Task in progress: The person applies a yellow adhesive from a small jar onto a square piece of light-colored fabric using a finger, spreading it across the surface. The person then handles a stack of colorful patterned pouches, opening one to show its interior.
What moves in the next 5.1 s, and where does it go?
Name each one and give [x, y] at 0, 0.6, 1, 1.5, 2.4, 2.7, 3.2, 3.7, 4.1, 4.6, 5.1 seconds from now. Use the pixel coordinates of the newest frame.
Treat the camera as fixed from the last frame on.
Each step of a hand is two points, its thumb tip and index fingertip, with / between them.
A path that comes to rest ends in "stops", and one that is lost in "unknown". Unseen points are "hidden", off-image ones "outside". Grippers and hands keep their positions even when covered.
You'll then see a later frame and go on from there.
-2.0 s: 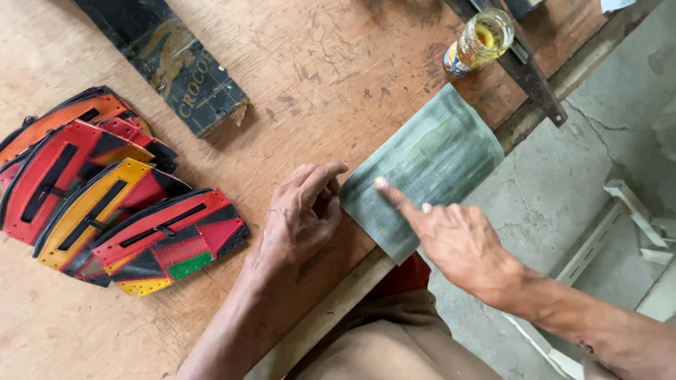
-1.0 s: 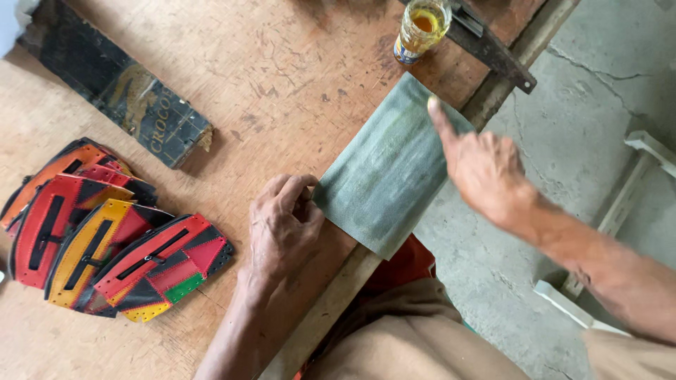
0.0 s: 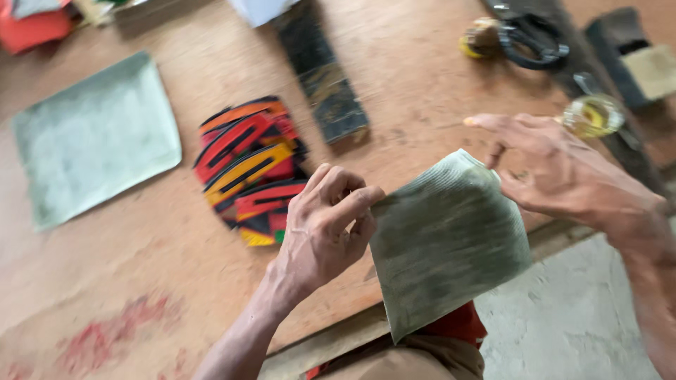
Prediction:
grey-green fabric square: [448, 243] [170, 324] [186, 328] [160, 338] [155, 266] [135, 272] [123, 277] stops
small glass jar of yellow glue: [589, 116] [589, 116] [589, 116] [589, 116] [589, 116] [589, 116] [589, 116] [589, 116] [589, 116] [570, 138] [484, 134]
black crocodile-print board: [322, 72] [322, 72] [322, 72] [322, 72] [322, 72] [322, 72] [322, 72] [322, 72] [322, 72] [322, 72] [305, 69]
red patchwork pouch with green and yellow patches: [268, 213] [268, 213] [268, 213] [268, 213] [268, 213] [268, 213] [311, 213] [309, 267] stops
stack of colorful patchwork pouches: [247, 153] [247, 153] [247, 153] [247, 153] [247, 153] [247, 153] [247, 153] [273, 157] [278, 172] [273, 166] [273, 166]
left hand: [361, 213]/[378, 196] outside outside outside outside/[26, 365] outside [17, 331]/[22, 348] [263, 107]/[248, 97] [262, 125]/[257, 128] [336, 86]/[291, 61] [345, 92]/[285, 68]
right hand: [495, 186]/[475, 122] [312, 203]/[279, 150] [247, 296]/[210, 265] [207, 282]/[179, 244] [170, 175]/[128, 156] [173, 203]/[124, 181] [319, 228]/[328, 153] [323, 215]/[331, 142] [401, 200]/[448, 129] [531, 158]/[556, 157] [453, 146]/[522, 78]

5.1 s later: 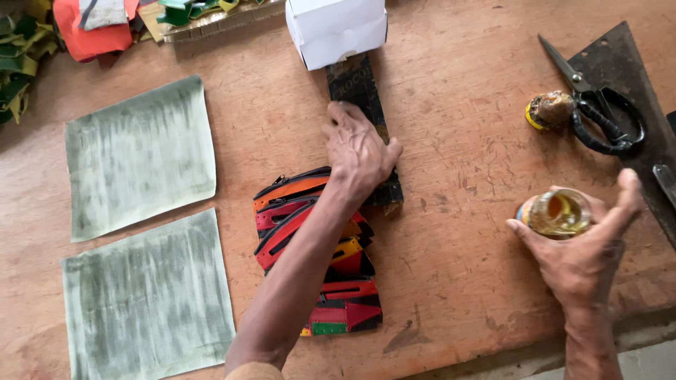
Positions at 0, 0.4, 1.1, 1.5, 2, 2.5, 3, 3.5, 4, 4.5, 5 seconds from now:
small glass jar of yellow glue: [555, 215] [542, 210] stops
black crocodile-print board: [361, 116] [373, 129] [373, 129] [373, 129] [367, 141] [369, 203] [375, 203] [373, 194] [372, 215] [371, 201] [373, 211]
white cardboard box: [337, 27] [337, 27] [345, 31] [342, 38] [342, 38] [350, 71] [343, 85] [343, 98] stops
stack of colorful patchwork pouches: [308, 225] [308, 225] [308, 225] [308, 225] [285, 254] [277, 267] [271, 236] [271, 231] [273, 253] [277, 241] [278, 251]
left hand: [400, 142]/[339, 108] [400, 132]/[351, 134] [326, 70]/[307, 53] [329, 98]/[305, 81] [346, 241]/[330, 200] [336, 250]/[319, 210] [326, 224]/[315, 189] [326, 223]/[316, 191] [332, 234]/[318, 207] [329, 234]/[317, 208] [330, 237]/[312, 203]
right hand: [517, 226]/[626, 179] [492, 241]/[597, 196] [370, 67]/[422, 2] [362, 92]/[435, 22] [347, 149]/[397, 78] [350, 203]/[394, 144] [374, 206]/[416, 139] [374, 208]/[415, 143] [354, 261]/[397, 171] [358, 247]/[391, 168] [362, 254]/[386, 180]

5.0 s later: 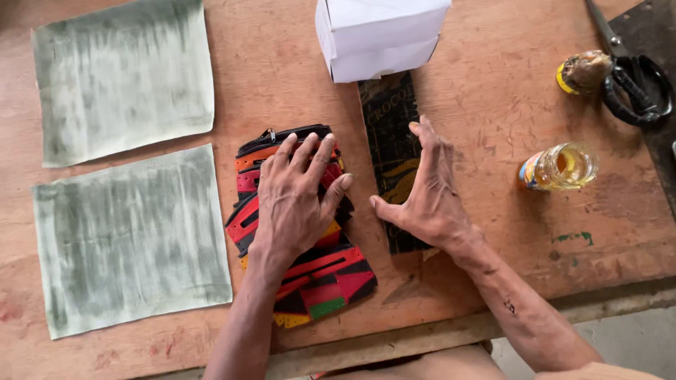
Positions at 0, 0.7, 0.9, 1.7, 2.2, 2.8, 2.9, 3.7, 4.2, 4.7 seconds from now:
small glass jar of yellow glue: [558, 169] [558, 169] [558, 169] [538, 163] [498, 168] stops
black crocodile-print board: [397, 158] [398, 167] [395, 167] [398, 178] stops
red patchwork pouch with green and yellow patches: [322, 284] [334, 251] [327, 239] [338, 252] [363, 234] [370, 246] [371, 248] [387, 238] [381, 236] [387, 237]
stack of colorful patchwork pouches: [285, 192] [278, 197] [265, 186] [265, 212] stops
left hand: [346, 182]/[329, 143] [358, 281]/[334, 216] [348, 265]/[324, 202] [342, 231]/[319, 202] [368, 224]/[346, 185] [363, 219]/[364, 207] [366, 221]/[368, 207] [431, 285]/[401, 223] [405, 254]/[393, 225] [404, 259]/[400, 227]
right hand: [374, 204]/[415, 126] [375, 206]/[419, 132] [377, 206]/[420, 132] [509, 177]/[592, 106] [503, 207]/[512, 151] [518, 200]/[517, 160] [526, 208]/[531, 170] [425, 270]/[455, 204] [444, 300]/[452, 258] [437, 285]/[437, 258]

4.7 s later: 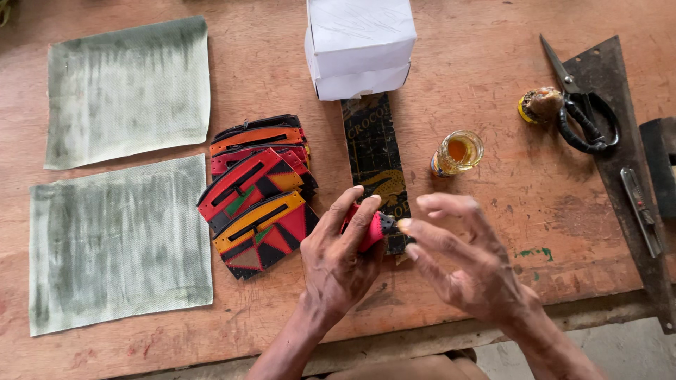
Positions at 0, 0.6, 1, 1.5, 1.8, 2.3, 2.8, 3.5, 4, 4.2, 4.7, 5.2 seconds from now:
red patchwork pouch with green and yellow patches: [369, 229] [372, 226] [377, 232] [343, 298] [338, 306] [336, 308] [387, 257] [390, 268] [352, 228] [354, 226] [350, 225] [380, 269]
left hand: [380, 233]/[375, 196] [384, 229]/[377, 194] [392, 238]/[384, 204] [394, 288]/[382, 273] [393, 297]/[368, 281] [389, 301]/[375, 278] [390, 244]/[382, 206] [366, 281]/[409, 234] [391, 249]/[380, 204] [389, 247]/[380, 204] [385, 240]/[378, 203] [399, 303]/[395, 284]
right hand: [409, 254]/[406, 223] [415, 248]/[407, 218] [431, 239]/[418, 215] [442, 259]/[407, 246] [434, 266]/[403, 252] [442, 266]/[409, 259] [443, 247]/[521, 178] [410, 249]/[445, 169] [440, 255]/[436, 227] [431, 259]/[422, 226] [443, 248]/[421, 229] [465, 261]/[442, 244]

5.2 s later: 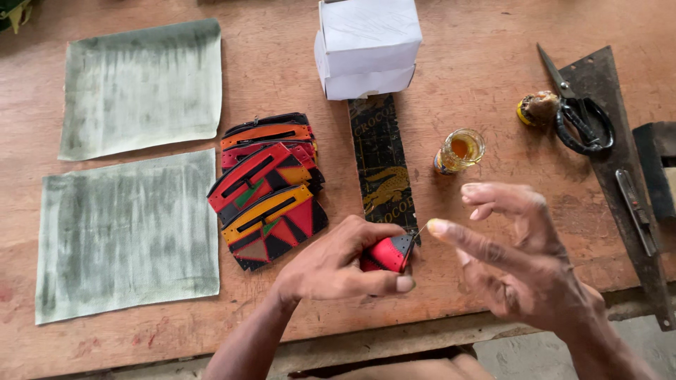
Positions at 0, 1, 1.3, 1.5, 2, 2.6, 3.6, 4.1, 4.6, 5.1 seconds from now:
red patchwork pouch with green and yellow patches: [384, 254] [336, 202] [360, 195] [380, 183] [373, 198] [367, 191] [361, 190] [388, 228] [384, 258] [382, 264]
left hand: [403, 285]/[399, 269] [269, 179]/[341, 156] [251, 191]/[272, 139] [397, 244]/[345, 163] [408, 226]/[386, 174] [393, 204]/[386, 171] [403, 201]/[388, 173] [410, 256]/[390, 233] [397, 292]/[408, 273] [395, 291]/[408, 280]
right hand: [465, 246]/[443, 226] [443, 239]/[513, 146] [420, 217]/[465, 155] [427, 219]/[475, 156] [484, 188]/[476, 153] [496, 191]/[497, 162] [441, 229]/[424, 194] [467, 234]/[452, 208] [455, 247]/[427, 234] [447, 248]/[421, 230]

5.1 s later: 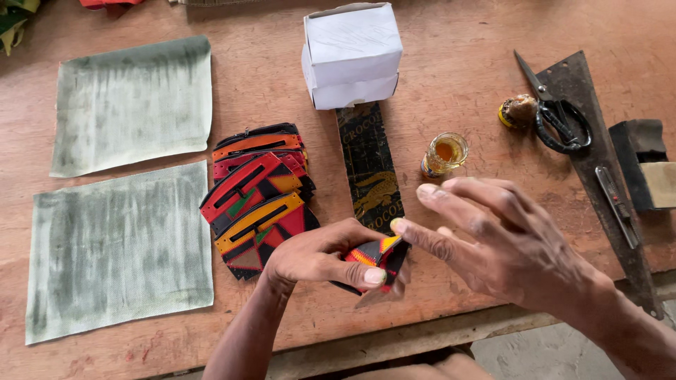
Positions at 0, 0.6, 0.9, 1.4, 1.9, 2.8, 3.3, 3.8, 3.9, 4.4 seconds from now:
red patchwork pouch with green and yellow patches: [373, 261] [380, 232] [367, 217] [393, 256] [389, 214] [383, 205] [384, 205] [352, 277] stops
left hand: [385, 285]/[399, 277] [403, 265]/[397, 217] [413, 243]/[376, 194] [407, 279]/[405, 202] [404, 232]/[398, 178] [388, 215]/[378, 174] [392, 218]/[385, 186] [398, 262]/[400, 244] stops
right hand: [436, 244]/[409, 226] [435, 255]/[415, 226] [442, 237]/[465, 165] [421, 229]/[451, 150] [446, 215]/[461, 167] [436, 223]/[421, 193] [430, 230]/[416, 194] [452, 248]/[420, 232] [454, 240]/[421, 225] [447, 242]/[415, 231]

